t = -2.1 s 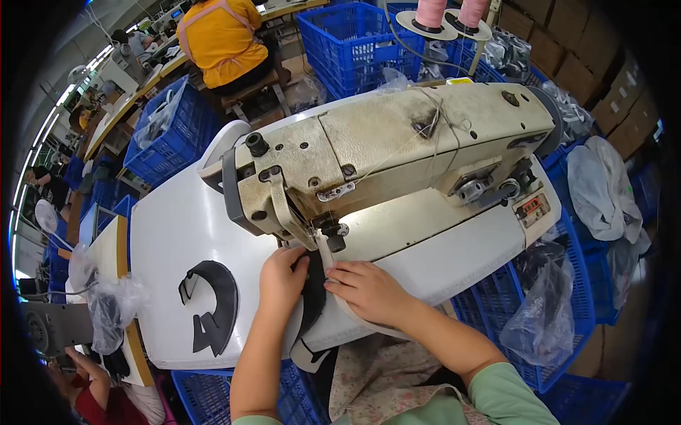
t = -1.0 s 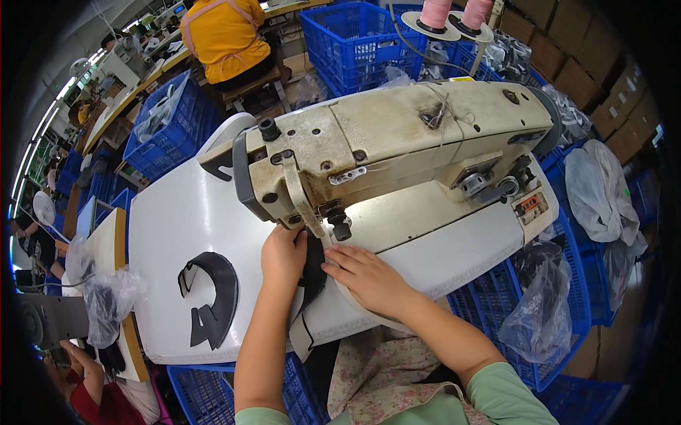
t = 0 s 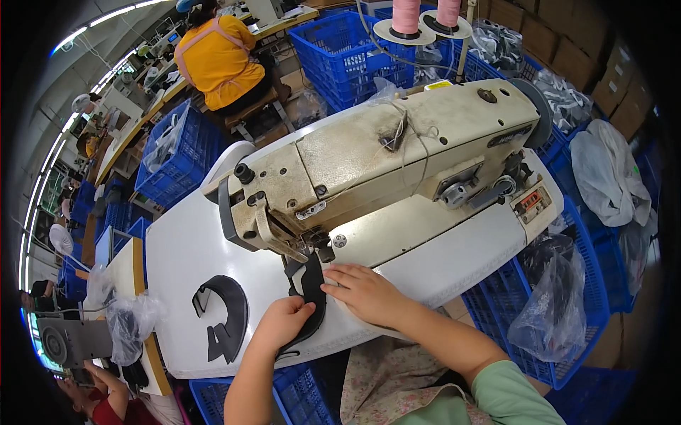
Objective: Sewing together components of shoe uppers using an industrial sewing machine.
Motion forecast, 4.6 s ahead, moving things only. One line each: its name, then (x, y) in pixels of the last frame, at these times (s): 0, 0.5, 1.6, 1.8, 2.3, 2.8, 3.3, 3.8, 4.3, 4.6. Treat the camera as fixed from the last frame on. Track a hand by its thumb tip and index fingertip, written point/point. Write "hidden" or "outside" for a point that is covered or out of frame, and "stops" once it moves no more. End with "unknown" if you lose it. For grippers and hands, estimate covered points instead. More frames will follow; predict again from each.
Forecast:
black curved shoe upper piece: (314, 297) (316, 297) (312, 283) (308, 280) (307, 280) (305, 285) (305, 288) (310, 282) (317, 273) (317, 273)
long beige binding tape: (343, 304) (349, 305) (355, 304) (356, 309) (355, 302) (355, 307) (355, 309) (354, 306) (355, 311) (354, 314)
left hand: (313, 307)/(301, 321) (313, 299)/(301, 310) (305, 285)/(297, 296) (301, 280)/(292, 290) (298, 285)/(289, 289) (302, 275)/(292, 286) (305, 272)/(293, 281) (308, 273)/(295, 281) (306, 265)/(300, 271) (306, 264)/(299, 266)
right hand: (342, 297)/(327, 285) (343, 292)/(328, 280) (346, 290)/(333, 281) (344, 297)/(333, 288) (339, 281)/(329, 271) (342, 290)/(332, 281) (343, 292)/(332, 282) (340, 288)/(330, 278) (347, 296)/(333, 286) (347, 301)/(336, 290)

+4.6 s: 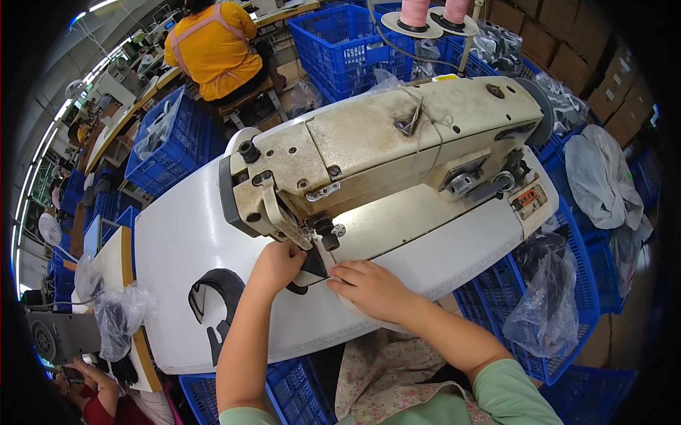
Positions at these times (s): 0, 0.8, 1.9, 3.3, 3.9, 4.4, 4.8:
long beige binding tape: (351, 306) (349, 304) (350, 305) (346, 293) (352, 294) stops
right hand: (346, 292)/(334, 281) (349, 289)/(334, 280) (544, 126)/(540, 130) (331, 268)/(323, 260) stops

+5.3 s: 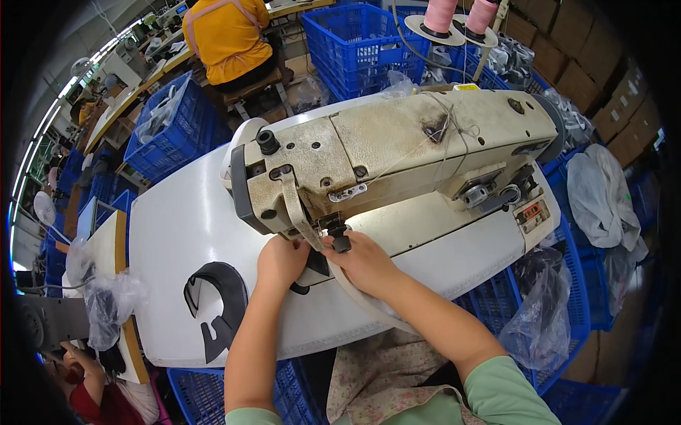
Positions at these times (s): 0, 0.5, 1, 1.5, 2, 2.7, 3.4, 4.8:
black curved shoe upper piece: (317, 262) (316, 263) (317, 263) (318, 262) (317, 261) (316, 259) (314, 256) (293, 235)
left hand: (307, 242)/(299, 244) (308, 246)/(297, 241) (309, 242)/(299, 248) (308, 239)/(299, 247) (307, 238)/(299, 242) (305, 233)/(298, 234) (304, 228)/(295, 230) (301, 225)/(295, 206)

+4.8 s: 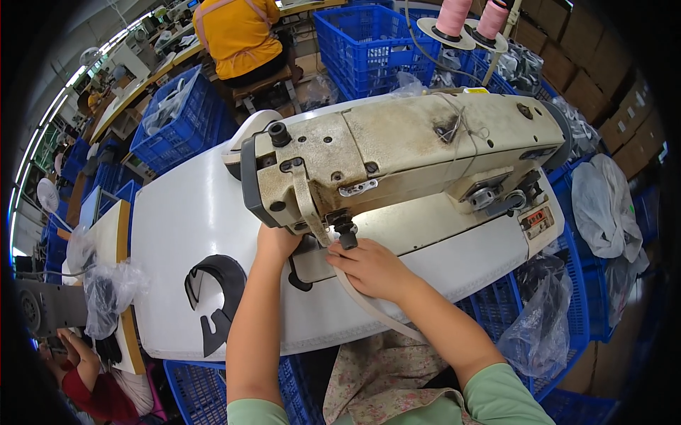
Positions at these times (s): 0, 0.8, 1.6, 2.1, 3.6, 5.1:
black curved shoe upper piece: (298, 231) (240, 162) (240, 162) (240, 162) hidden hidden
black curved shoe upper piece: (234, 287) (234, 287) (232, 285) (173, 305) (324, 309) (328, 304)
left hand: (307, 221)/(301, 202) (213, 249)/(207, 242) (187, 260)/(173, 249) (125, 283)/(116, 271) (315, 249)/(310, 247) (311, 264)/(297, 265)

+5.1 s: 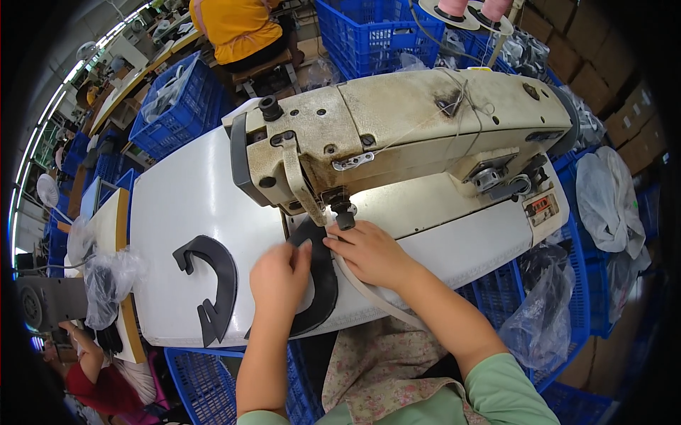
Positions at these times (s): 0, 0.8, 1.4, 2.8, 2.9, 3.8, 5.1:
black curved shoe upper piece: (323, 289) (317, 282) (311, 272) (306, 249) (306, 249) (302, 262) (306, 260)
left hand: (306, 248)/(293, 249) (313, 281)/(299, 294) (309, 264)/(296, 277) (296, 250)/(285, 260) (298, 248)/(286, 259) (301, 244)/(290, 250) (307, 234)/(292, 244)
right hand: (344, 255)/(330, 242) (343, 261)/(329, 250) (346, 270)/(331, 259) (339, 257)/(328, 247) (339, 254)/(329, 243) (345, 260)/(334, 248) (341, 261)/(329, 251)

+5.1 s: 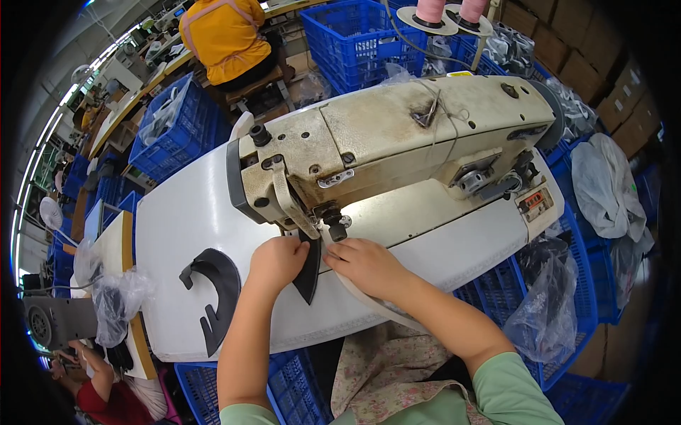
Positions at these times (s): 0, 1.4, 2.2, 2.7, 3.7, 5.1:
black curved shoe upper piece: (309, 270) (312, 246) (290, 235) (272, 211) (235, 163) hidden
black curved shoe upper piece: (227, 286) (227, 286) (227, 286) (227, 286) (228, 275) (320, 294)
long beige binding tape: (358, 293) (358, 294) (360, 297) (322, 260) (365, 286) (360, 294)
left hand: (308, 246)/(295, 256) (300, 226)/(298, 233) (290, 215)/(292, 215) (290, 215)/(283, 206) (203, 250)/(191, 266) (311, 246)/(302, 244)
right hand: (343, 270)/(330, 260) (345, 269)/(336, 258) (345, 273)/(333, 264) (338, 272)/(326, 263) (355, 263)/(340, 256) (348, 271)/(333, 261)

